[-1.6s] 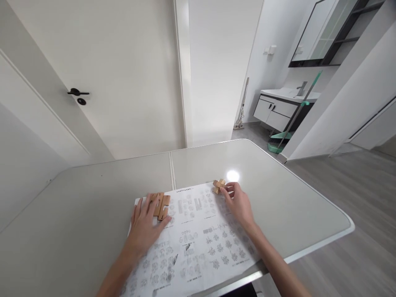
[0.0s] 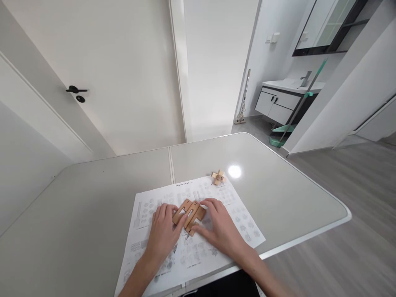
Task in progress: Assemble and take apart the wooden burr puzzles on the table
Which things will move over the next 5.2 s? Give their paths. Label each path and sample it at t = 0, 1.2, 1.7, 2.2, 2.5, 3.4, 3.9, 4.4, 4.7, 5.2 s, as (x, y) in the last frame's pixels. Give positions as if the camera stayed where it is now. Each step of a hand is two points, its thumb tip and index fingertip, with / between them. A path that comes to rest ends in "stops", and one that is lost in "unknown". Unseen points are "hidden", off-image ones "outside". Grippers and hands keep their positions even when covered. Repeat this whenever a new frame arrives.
brown wooden slat with side notch: (196, 220) (211, 229) (215, 220) (212, 218) (208, 222) (178, 201) (162, 199) (163, 198) (170, 204) (201, 221)
brown slotted wooden slat: (191, 214) (194, 212) (206, 208) (206, 208) (205, 207) (181, 204) (166, 200) (168, 201) (175, 207) (198, 223)
brown slotted wooden slat: (183, 211) hidden (178, 211) (178, 211) (178, 211) (178, 211) (178, 211) (180, 215) (197, 217) (211, 226)
left hand: (184, 215)/(179, 214) (195, 216)/(193, 216) (203, 217)/(212, 212) (201, 221)/(208, 201) (194, 220)/(204, 202) (172, 215)/(172, 208) (159, 195)/(168, 199) (160, 194)/(167, 202) (168, 197)/(171, 208) (199, 212)/(203, 223)
right hand: (196, 228)/(198, 206) (221, 231)/(226, 238) (223, 224)/(219, 233) (218, 221)/(213, 229) (211, 223)/(210, 237) (185, 207)/(187, 218) (173, 207)/(172, 222) (180, 216)/(179, 219) (197, 217)/(195, 224) (216, 222)/(207, 226)

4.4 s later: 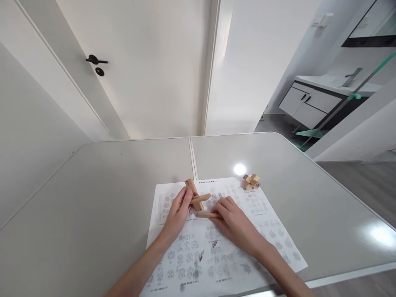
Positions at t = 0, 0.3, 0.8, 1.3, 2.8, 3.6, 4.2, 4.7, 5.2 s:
brown wooden slat with side notch: (194, 195) (201, 202) (240, 230) (262, 237) (278, 265) (265, 211) (270, 199) stops
brown slotted wooden slat: (200, 199) (207, 206) (237, 231) (273, 245) (288, 265) (269, 213) (267, 198) stops
brown slotted wooden slat: (208, 214) (234, 223) (259, 241) (270, 246) (270, 264) (268, 211) (268, 200) stops
left hand: (192, 190)/(196, 199) (202, 196)/(202, 207) (250, 223)/(247, 234) (279, 223)/(272, 219) (302, 258)/(297, 234) (225, 220)/(227, 201) (219, 218)/(223, 204) (237, 204)/(236, 193) (261, 172)/(252, 174)
right hand: (211, 217)/(210, 220) (241, 226)/(235, 232) (281, 243)/(260, 242) (309, 255)/(284, 246) (296, 261)/(267, 243) (294, 213)/(278, 218) (287, 204)/(277, 204) (301, 221)/(293, 213) (307, 223)/(294, 214)

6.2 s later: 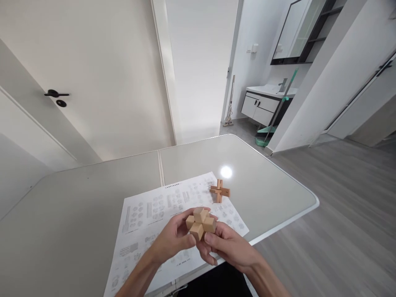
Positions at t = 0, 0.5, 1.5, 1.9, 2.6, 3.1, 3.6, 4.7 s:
pale notched wooden block: (200, 224) (203, 227) (190, 220) (188, 218) (180, 223) (182, 221) (182, 221) (186, 222)
pale notched wooden block: (200, 224) (202, 228) (191, 220) (184, 217) (162, 207) (166, 223) (169, 216) (183, 222)
pale notched wooden block: (200, 222) (203, 224) (190, 223) (180, 219) (158, 204) (162, 223) (199, 230) (189, 221)
left hand: (195, 242)/(211, 213) (210, 250)/(209, 217) (197, 238)/(192, 206) (188, 237)/(188, 206) (155, 206)/(169, 197) (169, 235)/(166, 214) (173, 227)/(167, 205) (195, 235)/(189, 217)
right hand: (205, 235)/(203, 250) (201, 239)/(206, 254) (195, 243)/(190, 213) (193, 215)/(181, 212) (178, 230)/(179, 214) (161, 235)/(161, 238) (195, 241)/(203, 251) (206, 231)/(197, 226)

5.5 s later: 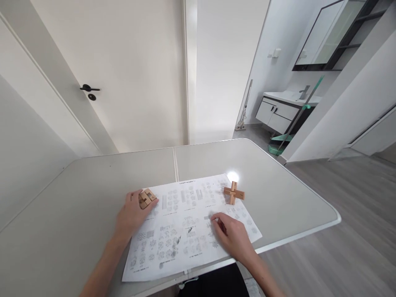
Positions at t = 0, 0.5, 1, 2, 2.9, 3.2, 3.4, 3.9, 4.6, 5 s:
brown wooden slat with side notch: (234, 193) (234, 193) (234, 193) (216, 211) (219, 231) (219, 229) (220, 231) (218, 225) (223, 228) (219, 222)
brown slotted wooden slat: (233, 193) (233, 193) (233, 193) (216, 212) (216, 235) (216, 232) (218, 236) (215, 227) (223, 229) (218, 224)
brown slotted wooden slat: (233, 194) (233, 194) (233, 194) (215, 206) (209, 233) (210, 230) (213, 232) (215, 227) (228, 231) (224, 225)
left hand: (155, 198)/(143, 192) (152, 241)/(151, 242) (148, 244)/(148, 247) (202, 233)/(193, 201) (219, 265)/(220, 211) (221, 263)/(220, 207) (223, 271)/(221, 210) (217, 251)/(219, 207) (231, 257)/(228, 210) (222, 246)/(225, 206)
right hand: (216, 222)/(212, 224) (215, 216)/(215, 222) (241, 203)/(247, 202) (231, 212)/(225, 216) (229, 236)/(227, 243) (224, 233)/(225, 241) (225, 234)/(226, 243) (239, 216)/(232, 222) (237, 223)/(239, 235) (233, 219)/(235, 231)

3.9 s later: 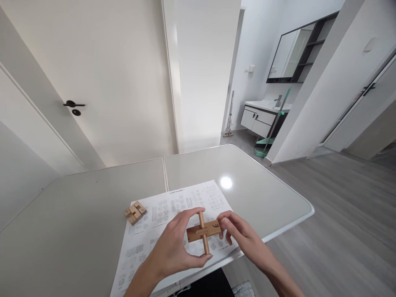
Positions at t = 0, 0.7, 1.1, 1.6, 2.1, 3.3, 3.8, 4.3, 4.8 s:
brown wooden slat with side notch: (207, 230) (210, 232) (206, 227) (199, 228) (201, 222) (198, 222) (200, 221) (201, 221) (203, 219)
brown slotted wooden slat: (204, 233) (211, 234) (206, 229) (194, 230) (193, 215) (196, 223) (197, 221) (196, 222) (171, 214)
brown slotted wooden slat: (202, 232) (212, 233) (209, 228) (192, 229) (193, 226) (156, 218) (155, 215) (155, 215) hidden
left hand: (205, 256)/(205, 212) (218, 259)/(213, 214) (209, 250)/(210, 210) (197, 255)/(196, 209) (199, 237)/(202, 221) (158, 208)/(158, 207) (196, 251)/(198, 200) (200, 245)/(200, 211) (176, 230)/(174, 203)
right hand: (223, 218)/(218, 226) (220, 225)/(224, 237) (216, 221)/(220, 234) (208, 223)/(214, 235) (208, 216)/(213, 226) (209, 222)/(211, 229) (211, 221)/(213, 229) (213, 219)/(215, 228) (215, 216)/(215, 227)

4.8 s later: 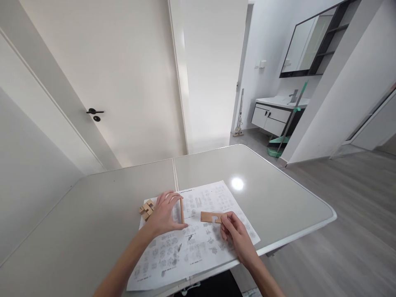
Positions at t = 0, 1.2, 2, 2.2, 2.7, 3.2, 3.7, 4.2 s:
brown wooden slat with side notch: (213, 218) (210, 226) (176, 217) (175, 217) (175, 212) stops
brown slotted wooden slat: (182, 211) (173, 213) (168, 216) (168, 216) (168, 213) (168, 213) (168, 212) (169, 209)
left hand: (187, 227)/(184, 201) (175, 225)/(174, 204) (170, 235)/(171, 205) (173, 229)/(173, 203) (166, 228)/(165, 201) (165, 223)/(163, 200) (175, 222)/(180, 204) (177, 224)/(180, 204)
right hand: (225, 215)/(225, 226) (221, 218)/(222, 229) (175, 207)/(176, 202) (174, 206)/(177, 203) (211, 218)/(207, 213) (229, 220)/(227, 219) stops

